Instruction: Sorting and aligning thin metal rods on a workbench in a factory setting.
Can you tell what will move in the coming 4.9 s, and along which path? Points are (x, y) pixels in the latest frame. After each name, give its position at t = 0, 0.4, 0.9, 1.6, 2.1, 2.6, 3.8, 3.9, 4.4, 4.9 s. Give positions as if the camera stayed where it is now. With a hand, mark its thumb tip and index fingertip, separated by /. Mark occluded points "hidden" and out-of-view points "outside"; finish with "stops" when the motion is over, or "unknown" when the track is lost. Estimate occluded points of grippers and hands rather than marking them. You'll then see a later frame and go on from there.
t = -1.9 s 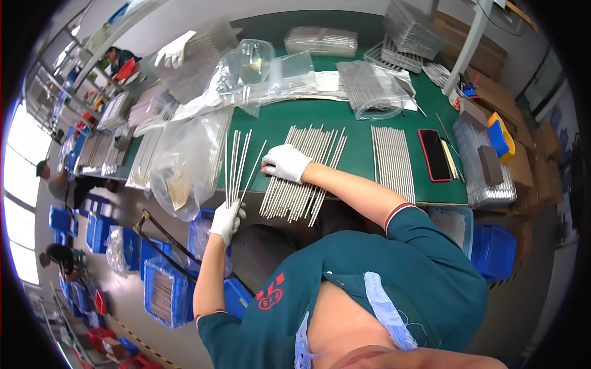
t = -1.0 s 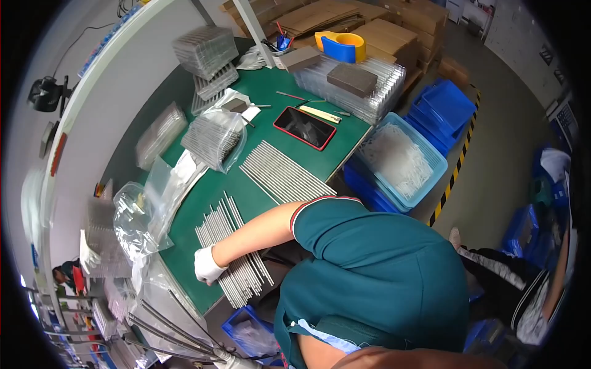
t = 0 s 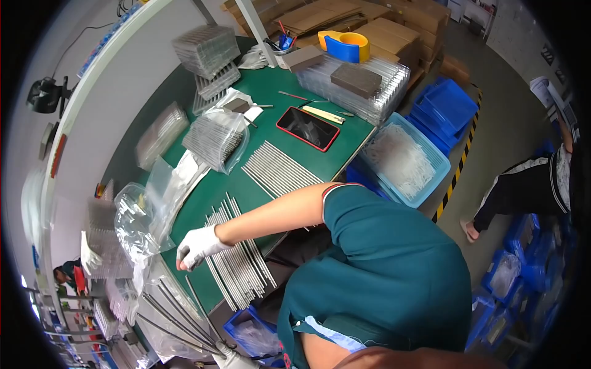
handful of thin metal rods: (183, 321) (199, 304) (206, 288) (219, 281) (221, 286) (233, 280) (239, 285) (239, 285) (244, 283) (247, 281)
left hand: (220, 342)/(214, 346) (222, 331)/(229, 333) (236, 322)/(237, 323) (240, 320)/(242, 321) (244, 323)/(242, 323) (245, 322)/(246, 321) (255, 319)/(262, 316) (255, 319)/(262, 316) (259, 317)/(264, 317) (262, 317)/(268, 315)
right hand: (183, 270)/(181, 269) (210, 263)/(205, 262) (227, 246)/(216, 243) (230, 237)/(219, 232) (223, 244)/(210, 239) (219, 232)/(209, 227) (221, 247)/(207, 243) (221, 247)/(206, 244) (222, 239)/(212, 234) (225, 246)/(212, 244)

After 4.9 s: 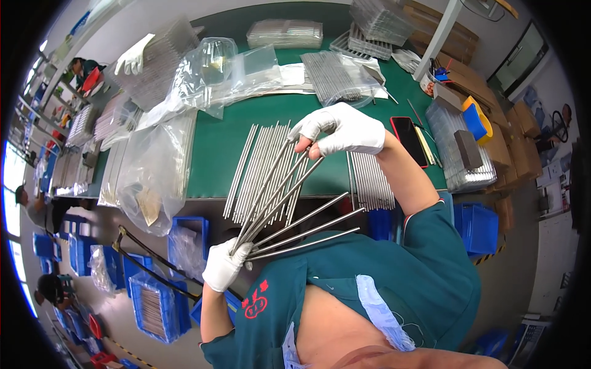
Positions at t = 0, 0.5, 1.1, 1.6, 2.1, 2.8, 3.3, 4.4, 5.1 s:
handful of thin metal rods: (282, 203) (287, 206) (275, 219) (201, 167) (232, 174) (212, 167) (213, 117) (217, 148) (222, 154)
left hand: (250, 244)/(251, 246) (254, 245)/(255, 248) (243, 246)/(246, 257) (202, 215)/(216, 217) (211, 185)/(224, 184) (221, 170)/(228, 171) (195, 178)/(197, 169) (217, 178)/(210, 178) (220, 178)/(209, 172)
right hand: (313, 158)/(299, 146) (308, 151)/(296, 137) (291, 162)/(279, 152) (319, 87)/(312, 85) (264, 153)/(255, 164) (203, 167)/(207, 162) (199, 124)/(217, 127) (319, 146)/(309, 147) (331, 177)/(323, 180)

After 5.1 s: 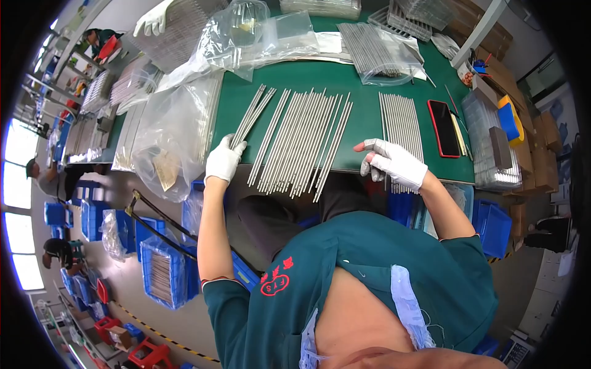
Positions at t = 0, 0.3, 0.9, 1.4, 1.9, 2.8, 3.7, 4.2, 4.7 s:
handful of thin metal rods: (249, 118) (248, 120) (247, 121) (246, 120) (279, 152) (303, 161) (315, 167) stops
left hand: (245, 143)/(233, 136) (242, 142)/(234, 142) (239, 138)/(236, 152) (236, 140)/(232, 155) (265, 195)/(257, 196) (278, 202)/(270, 200) stops
right hand: (367, 153)/(357, 154) (367, 155)/(362, 162) (355, 206)/(350, 206) (357, 197)/(353, 195) (391, 120)/(379, 127) (381, 137)/(369, 143) (379, 152)/(380, 138) (382, 148)/(382, 134) (380, 160)/(377, 146)

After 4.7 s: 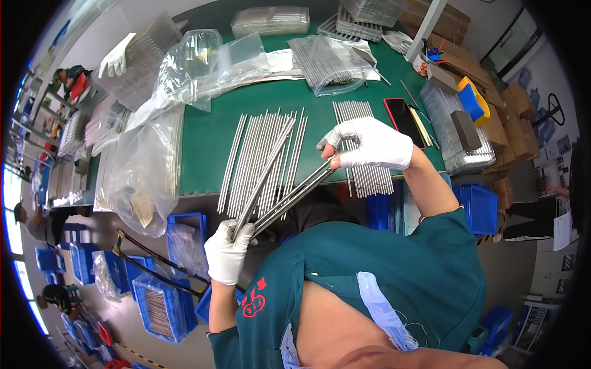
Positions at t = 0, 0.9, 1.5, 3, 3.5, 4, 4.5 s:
handful of thin metal rods: (275, 190) (285, 203) (286, 202) (283, 199) (289, 205) (282, 208) (223, 167)
left hand: (250, 226)/(243, 223) (250, 234)/(250, 239) (256, 237)/(249, 233) (251, 231)/(253, 233) (253, 234)/(256, 235) (240, 230)/(244, 238) (223, 208)/(215, 197)
right hand: (335, 169)/(330, 156) (321, 146)/(311, 133) (322, 145)/(315, 135) (319, 149)/(315, 135) (319, 131)/(313, 119) (301, 153)/(293, 142) (390, 88)/(380, 82)

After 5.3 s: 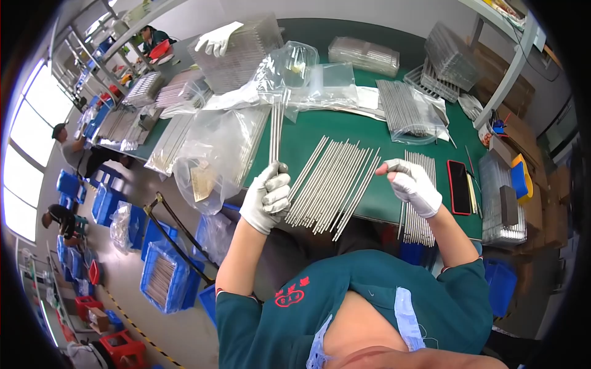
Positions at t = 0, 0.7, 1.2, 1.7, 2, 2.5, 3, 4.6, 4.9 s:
handful of thin metal rods: (275, 148) (335, 178) (365, 138) (296, 151) (286, 157) (303, 174) hidden hidden hidden
left hand: (271, 162)/(282, 166) (341, 172)/(347, 180) (343, 189)/(337, 179) (291, 178)/(281, 170) (282, 178)/(266, 166) (303, 180)/(300, 164) (340, 194)/(340, 167) (319, 181)/(301, 161) (307, 220)/(304, 190)
right hand: (389, 174)/(379, 174) (321, 168)/(325, 149) (344, 137)/(341, 155) (358, 187)/(369, 189) (368, 200)/(376, 195) (356, 204)/(370, 186) (365, 204)/(376, 191) (363, 215)/(373, 198) (392, 193)/(389, 182)

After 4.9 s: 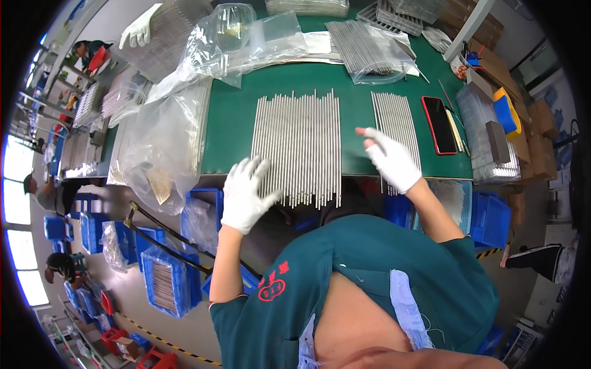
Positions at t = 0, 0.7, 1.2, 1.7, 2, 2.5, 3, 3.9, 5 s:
left hand: (277, 191)/(266, 160) (280, 201)/(278, 165) (325, 209)/(337, 175) (322, 195)/(327, 164) (317, 207)/(316, 169) (322, 215)/(322, 172) (323, 209)/(319, 167) (335, 218)/(330, 203) (308, 203)/(300, 161)
right hand: (366, 144)/(360, 132) (429, 136)/(421, 127) (432, 158)/(416, 163) (377, 180)/(358, 182) (399, 184)/(378, 191) (431, 186)/(424, 177) (435, 188)/(422, 181) (329, 210)/(326, 223) (380, 173)/(365, 169)

